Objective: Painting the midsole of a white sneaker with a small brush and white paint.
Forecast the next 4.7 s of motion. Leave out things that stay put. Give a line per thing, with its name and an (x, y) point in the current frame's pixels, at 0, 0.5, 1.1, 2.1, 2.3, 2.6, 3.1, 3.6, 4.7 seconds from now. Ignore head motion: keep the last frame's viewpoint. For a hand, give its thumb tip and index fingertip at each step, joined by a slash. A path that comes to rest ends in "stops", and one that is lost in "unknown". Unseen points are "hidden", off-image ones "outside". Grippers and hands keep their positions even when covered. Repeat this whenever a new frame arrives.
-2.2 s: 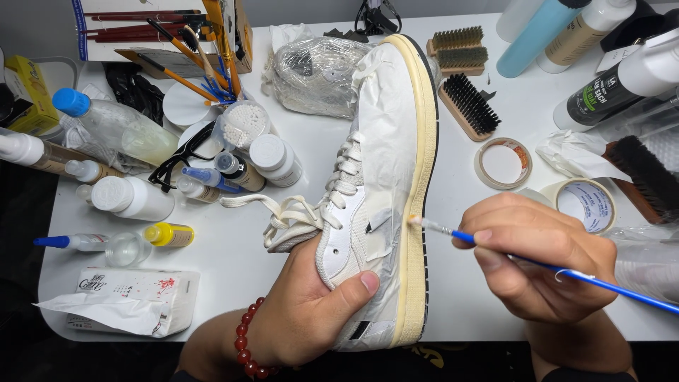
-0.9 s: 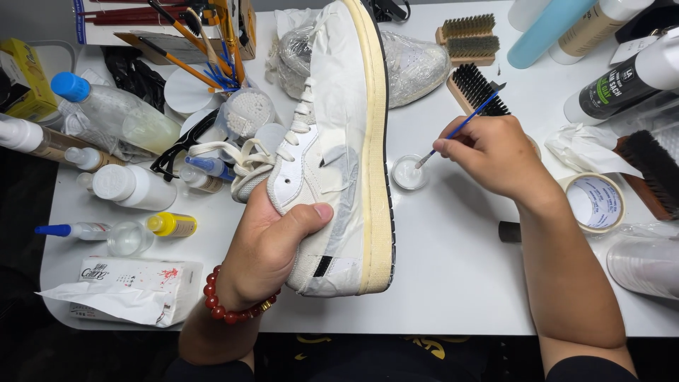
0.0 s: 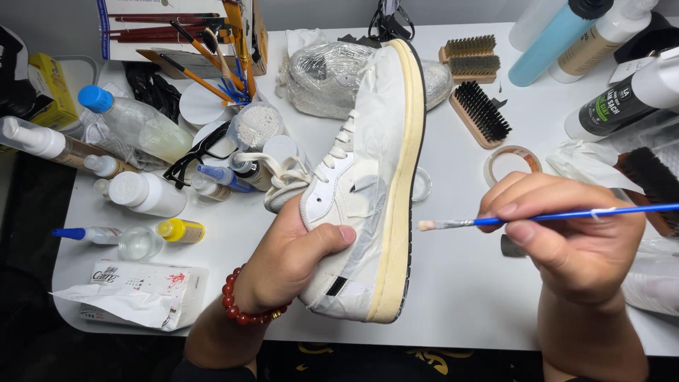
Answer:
white sneaker with yellowed midsole: (366, 186) (381, 195) (391, 194) (400, 205) (400, 205) (400, 204) (399, 202) (397, 198) (390, 197)
blue-handled paintbrush: (557, 216) (539, 291) (515, 299) (466, 284) (489, 284) (461, 323) (465, 317) (462, 327) (456, 341)
left hand: (344, 232)/(369, 189) (352, 250)/(378, 210) (356, 262)/(381, 220) (364, 277)/(391, 232) (364, 273)/(391, 230) (365, 268)/(392, 228) (365, 267)/(392, 228) (366, 267)/(391, 223) (361, 259)/(384, 218)
right hand: (515, 224)/(509, 208) (468, 260)/(471, 244) (476, 282)/(476, 272) (469, 302)/(477, 291) (485, 297)/(499, 286) (473, 358)/(475, 330) (473, 352)/(481, 324) (462, 346)/(475, 333) (462, 371)/(474, 348)

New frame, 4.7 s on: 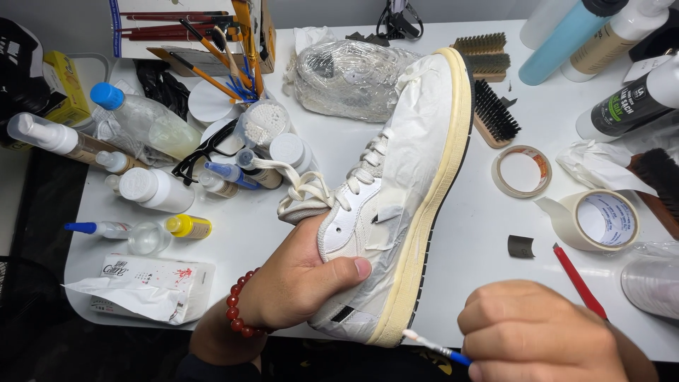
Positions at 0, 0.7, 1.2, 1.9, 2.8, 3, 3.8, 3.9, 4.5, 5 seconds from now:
white sneaker with yellowed midsole: (393, 202) (394, 206) (393, 206) (397, 210) (406, 216) (406, 216) stops
blue-handled paintbrush: (458, 358) (544, 314) (577, 292) (577, 291) (501, 280) (507, 273) (490, 278) (471, 298) (549, 320) (559, 293)
left hand: (363, 267)/(387, 223) (358, 270)/(385, 225) (357, 268)/(386, 224) (359, 275)/(388, 230) (365, 289)/(396, 243) (366, 290)/(396, 244) (366, 289)/(396, 244) (365, 289)/(396, 244) (366, 291)/(397, 246) (369, 293)/(400, 247)
right hand: outside/(477, 366) (484, 287)/(492, 269) (493, 274)/(498, 259) (520, 248)/(535, 239) (495, 281)/(513, 276) (495, 273)/(512, 271) (483, 282)/(501, 280) (473, 315)/(486, 302) (491, 302)/(503, 284) (515, 263)/(547, 254)

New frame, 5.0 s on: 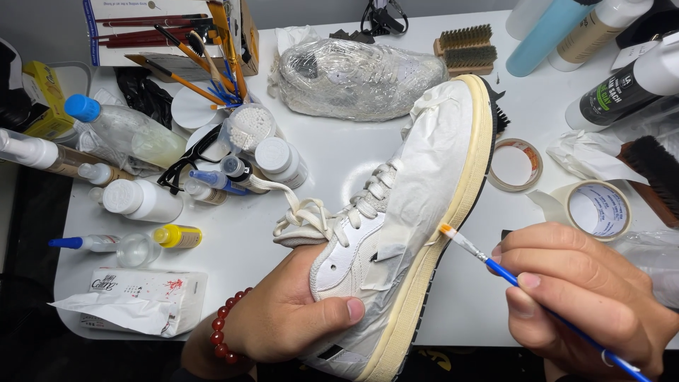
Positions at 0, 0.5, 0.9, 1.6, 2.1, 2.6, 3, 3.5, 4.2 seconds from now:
white sneaker with yellowed midsole: (395, 231) (397, 230) (397, 230) (397, 228) (399, 219) (404, 189) (409, 184) (404, 178) (402, 185)
blue-handled paintbrush: (546, 307) (464, 310) (468, 313) (562, 299) (604, 238) (637, 228) (624, 234) (646, 225) outside
left hand: (357, 308)/(389, 257) (360, 309)/(392, 259) (358, 306)/(391, 259) (360, 315)/(392, 269) (368, 317)/(394, 278) (390, 312)/(406, 273) (402, 314)/(409, 298) (409, 312)/(409, 301) (385, 317)/(400, 273)
right hand: (502, 275)/(533, 266) (458, 308)/(482, 301) (462, 312)/(481, 303) (530, 285)/(557, 275) (654, 264)/(624, 223) (551, 292)/(636, 185) (544, 290)/(623, 181) (555, 299)/(651, 170) (670, 286)/outside

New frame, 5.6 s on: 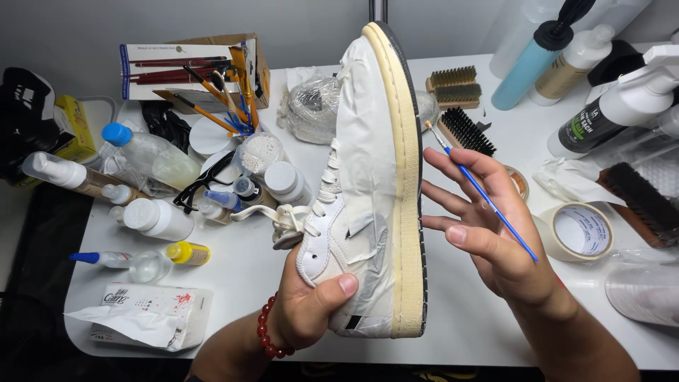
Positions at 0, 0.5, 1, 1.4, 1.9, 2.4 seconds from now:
white sneaker with yellowed midsole: (366, 196) (396, 207) (423, 212) (429, 210) (430, 208) (434, 214)
blue-handled paintbrush: (481, 191) (562, 152) (559, 153) (571, 156) (588, 188) (560, 208)
left hand: (348, 283)/(369, 228) (363, 295)/(387, 256) (381, 313)/(398, 293) (383, 319)/(383, 319) (400, 322)/(400, 314) (415, 334)/(421, 305)
right hand: (457, 231)/(451, 152) (520, 178)/(549, 112) (517, 192)/(543, 106) (520, 202)/(557, 113) (504, 228)/(588, 138) (455, 251)/(581, 181)

